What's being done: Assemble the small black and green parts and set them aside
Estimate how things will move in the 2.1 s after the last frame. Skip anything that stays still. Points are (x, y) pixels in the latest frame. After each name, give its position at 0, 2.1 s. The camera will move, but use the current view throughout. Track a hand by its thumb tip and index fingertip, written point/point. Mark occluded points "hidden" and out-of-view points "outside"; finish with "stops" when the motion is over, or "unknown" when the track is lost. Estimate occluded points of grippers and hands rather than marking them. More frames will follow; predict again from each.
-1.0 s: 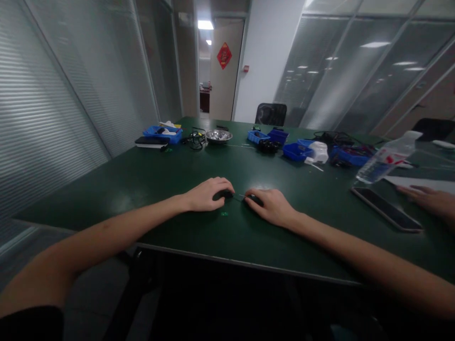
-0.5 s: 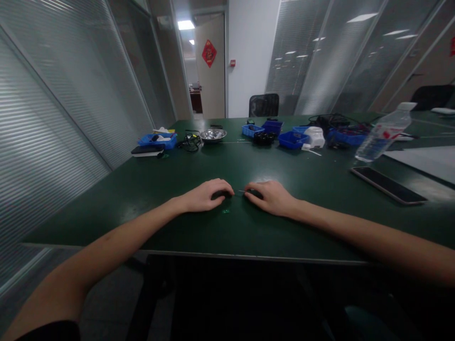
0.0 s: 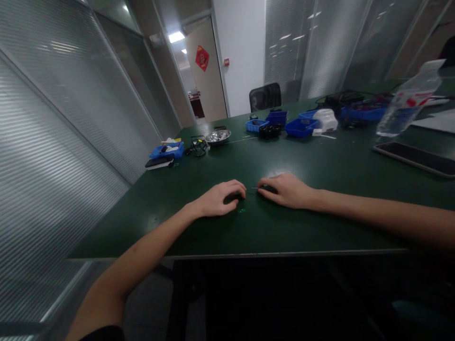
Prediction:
small black plastic part: (234, 197) (141, 185)
left hand: (237, 203)/(244, 202) (137, 178)/(136, 180)

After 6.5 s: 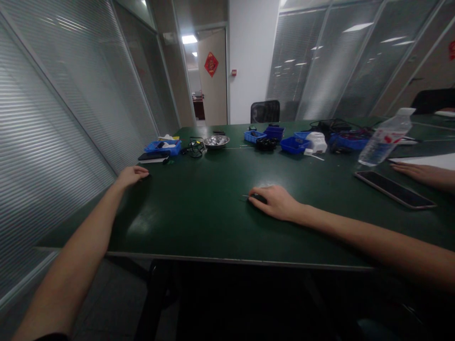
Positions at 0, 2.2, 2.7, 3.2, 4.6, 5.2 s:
small black plastic part: (144, 175) (235, 204) (235, 204) hidden (129, 176) (126, 177)

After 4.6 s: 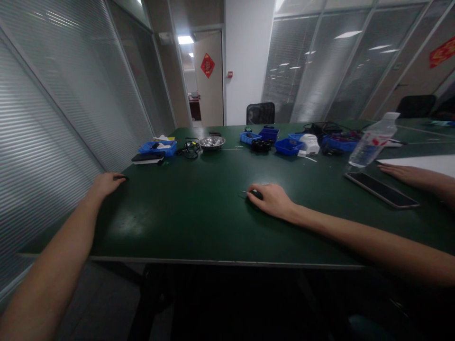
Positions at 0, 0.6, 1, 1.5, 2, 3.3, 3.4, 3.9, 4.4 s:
left hand: (128, 175)/(125, 180) (121, 179)/(122, 174) (121, 178)/(121, 175) (119, 178)/(120, 173) (119, 180)/(122, 172) (118, 179)/(120, 177) stops

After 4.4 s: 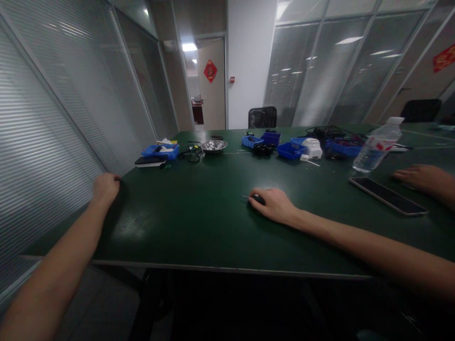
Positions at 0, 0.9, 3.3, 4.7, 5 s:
small black plastic part: (119, 180) (116, 178) hidden (232, 206) (236, 207)

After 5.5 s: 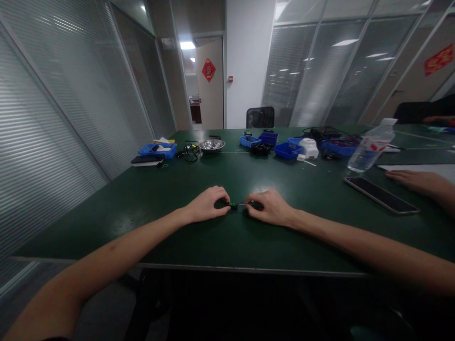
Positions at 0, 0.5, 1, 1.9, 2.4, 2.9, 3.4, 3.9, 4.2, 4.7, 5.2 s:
small black plastic part: (233, 207) (234, 207) (234, 207) (235, 210) (233, 204) (232, 206) (230, 206) (220, 196) (172, 176) (129, 179) (129, 180)
tiny green part: (233, 204) (234, 204) (235, 204) (237, 210) (235, 206) (230, 214) hidden hidden hidden hidden hidden
left hand: (231, 210)/(229, 206) (231, 209)/(231, 206) (231, 209)/(231, 206) (236, 213)/(234, 211) (233, 207)/(230, 205) (229, 206)/(230, 204) (234, 217)/(235, 201) (220, 201)/(223, 195) (175, 180)/(172, 178) (128, 180)/(126, 180) (125, 174)/(122, 176)

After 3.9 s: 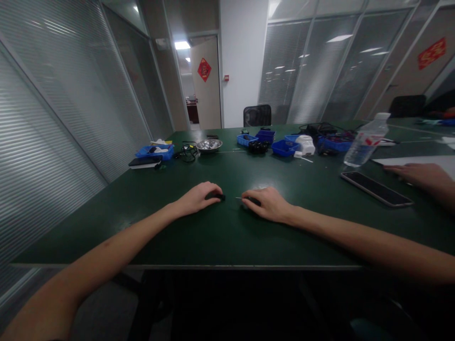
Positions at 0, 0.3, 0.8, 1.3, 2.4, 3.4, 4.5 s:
small black plastic part: (219, 196) (170, 178) (127, 182) stops
left hand: (219, 201)/(221, 195) (173, 181)/(170, 180) (126, 183)/(125, 183) (123, 178)/(121, 179) (121, 179)/(119, 179) (129, 180)/(126, 181) (126, 181)/(127, 181)

